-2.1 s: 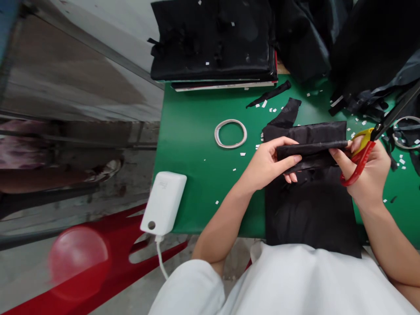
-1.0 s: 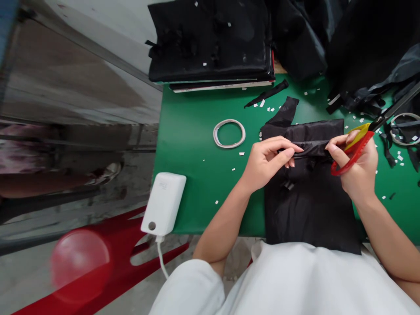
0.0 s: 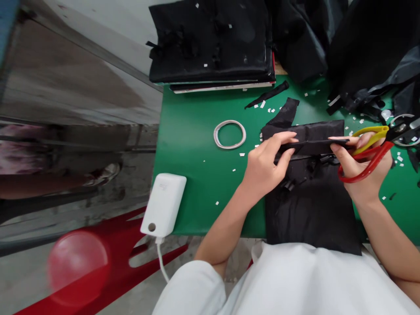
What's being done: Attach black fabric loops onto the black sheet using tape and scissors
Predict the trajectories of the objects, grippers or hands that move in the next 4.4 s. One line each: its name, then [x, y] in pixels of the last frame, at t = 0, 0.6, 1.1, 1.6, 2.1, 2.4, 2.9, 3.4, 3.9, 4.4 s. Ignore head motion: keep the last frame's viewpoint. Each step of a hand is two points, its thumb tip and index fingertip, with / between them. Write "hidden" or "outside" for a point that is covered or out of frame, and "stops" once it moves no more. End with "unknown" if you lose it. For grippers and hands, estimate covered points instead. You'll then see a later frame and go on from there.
red and yellow handled scissors: [388, 136] [361, 146] [352, 147] [346, 142] [311, 164] [310, 167] [309, 173] [309, 175] [309, 172] [309, 171]
folded black fabric strip: [312, 147] [307, 166] [308, 165] [287, 143] [280, 151] [281, 158] [280, 159] [278, 152] [277, 152] [278, 148]
left hand: [291, 152]/[297, 137] [313, 171]/[306, 164] [304, 170]/[305, 184] [291, 148]/[289, 162] [282, 156]/[287, 160] [293, 159]/[295, 163] [291, 159]/[293, 170] [291, 157]/[286, 168] [292, 158]/[286, 169] [284, 152]/[282, 162]
right hand: [331, 144]/[355, 148] [307, 167]/[331, 167] [303, 168]/[327, 163] [320, 163]/[326, 159] [290, 192]/[309, 168] [291, 196]/[306, 170] [294, 197]/[308, 180] [293, 188]/[313, 190] [294, 192]/[311, 192] [290, 202]/[297, 175]

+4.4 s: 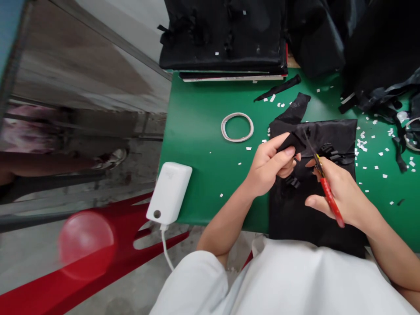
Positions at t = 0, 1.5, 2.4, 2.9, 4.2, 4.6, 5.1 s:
red and yellow handled scissors: [320, 170] [339, 199] [358, 208] [356, 200] [357, 197] stops
folded black fabric strip: [292, 144] [319, 178] [335, 190] [333, 189] [329, 186] [329, 183] [343, 199]
left hand: [299, 148]/[295, 159] [333, 184]/[328, 196] [341, 191]/[340, 204] [337, 191]/[340, 204] [336, 185]/[333, 202] [339, 182]/[334, 195] [345, 204]/[346, 215]
right hand: [300, 201]/[306, 173] [326, 210]/[342, 218] [348, 214]/[371, 225] [342, 220]/[361, 213] [348, 209]/[374, 210] [347, 208]/[373, 212] [351, 199]/[371, 211]

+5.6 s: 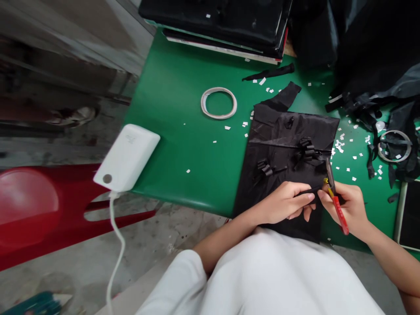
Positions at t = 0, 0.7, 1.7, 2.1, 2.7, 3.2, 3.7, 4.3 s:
red and yellow handled scissors: [333, 190] [335, 181] [320, 190] [321, 191] [324, 191] [324, 192] [324, 192] [330, 188]
folded black fabric strip: [306, 193] [301, 178] [299, 179] [300, 180] [297, 181] [294, 180] [296, 179] [303, 183]
left hand: [317, 196]/[312, 209] [308, 177]/[304, 191] [302, 181]/[300, 194] [303, 183]/[300, 195] [305, 182]/[307, 194] [307, 178]/[303, 192] [307, 178]/[305, 192] [309, 184]/[301, 198]
right hand: [320, 192]/[331, 205] [319, 192]/[333, 200] [307, 205]/[320, 193] [309, 206]/[326, 200] [313, 204]/[329, 204] [317, 200]/[334, 207] [318, 200]/[335, 207] [317, 197]/[332, 204]

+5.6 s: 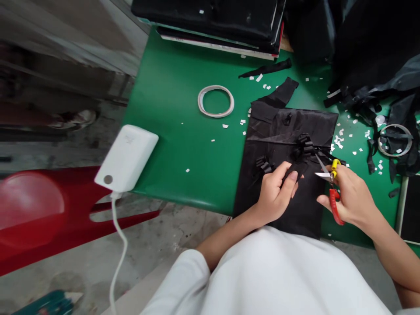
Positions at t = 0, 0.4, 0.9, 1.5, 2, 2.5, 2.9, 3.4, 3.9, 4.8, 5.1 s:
red and yellow handled scissors: [332, 179] [324, 183] [323, 186] [325, 187] [325, 187] [329, 184] [330, 181] [327, 184] [325, 186] stops
folded black fabric strip: [291, 173] [298, 176] [299, 178] [293, 178] [294, 176] [295, 174] [295, 168] [299, 174] [300, 178] [296, 175] [295, 174]
left hand: [297, 172]/[299, 181] [303, 179]/[301, 187] [303, 180]/[305, 187] [305, 176]/[304, 188] [306, 175]/[303, 185] [299, 172]/[300, 183] [301, 170]/[298, 179] [304, 181]/[304, 183] [307, 182]/[296, 196] [307, 174]/[303, 189] [308, 176]/[299, 189]
right hand: [316, 194]/[323, 177] [312, 198]/[321, 181] [315, 194]/[327, 192] [317, 194]/[336, 198] [318, 192]/[336, 198] [320, 191]/[344, 197] [314, 200]/[333, 187] [311, 203]/[329, 185] [309, 203]/[327, 187] [312, 200]/[336, 198] [312, 198]/[335, 198]

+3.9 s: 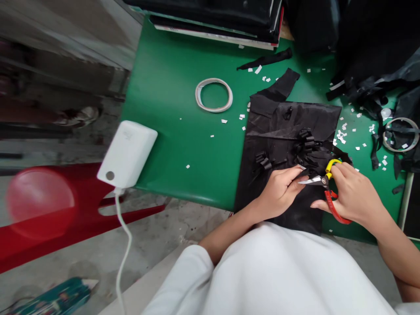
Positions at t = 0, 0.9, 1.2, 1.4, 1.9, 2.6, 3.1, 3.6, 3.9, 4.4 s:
folded black fabric strip: [301, 174] [297, 171] [296, 170] [296, 169] [297, 167] [299, 168] [299, 167] [294, 161] [297, 164] [300, 169]
left hand: [308, 178]/[297, 193] [309, 171]/[304, 186] [309, 172]/[300, 186] [309, 172]/[299, 186] [305, 168]/[297, 181] [308, 170]/[300, 184] [308, 171]/[307, 179] [300, 163]/[301, 169] [300, 166]/[303, 170] [305, 172]/[300, 182]
right hand: [310, 200]/[328, 183] [313, 197]/[338, 195] [313, 194]/[337, 195] [316, 190]/[339, 193] [318, 186]/[340, 193] [310, 194]/[335, 191] [315, 191]/[336, 191] [316, 187]/[341, 192] [312, 191]/[332, 182] [311, 189]/[330, 180]

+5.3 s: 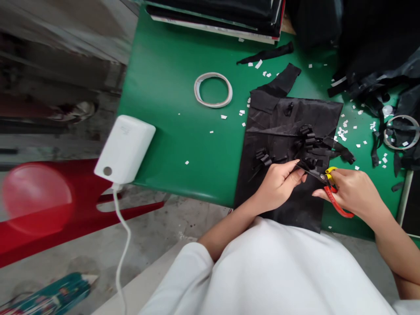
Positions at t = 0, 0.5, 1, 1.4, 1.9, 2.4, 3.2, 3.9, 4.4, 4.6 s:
red and yellow handled scissors: [325, 180] [325, 180] [325, 180] [326, 181] [334, 174] [331, 174] [326, 179] stops
left hand: [306, 169]/[300, 183] [304, 169]/[302, 184] [307, 177]/[303, 193] [308, 176]/[298, 193] [308, 170]/[313, 176] [302, 164]/[304, 174] [304, 175]/[303, 185] [299, 176]/[305, 189] [306, 173]/[302, 188] [308, 173]/[300, 189]
right hand: [315, 189]/[335, 188] [316, 184]/[337, 190] [311, 190]/[333, 185] [315, 187]/[337, 187] [321, 180]/[343, 189] [314, 188]/[333, 177] [310, 193]/[330, 179] [312, 193]/[333, 184] [313, 190]/[337, 189] [313, 191]/[337, 190]

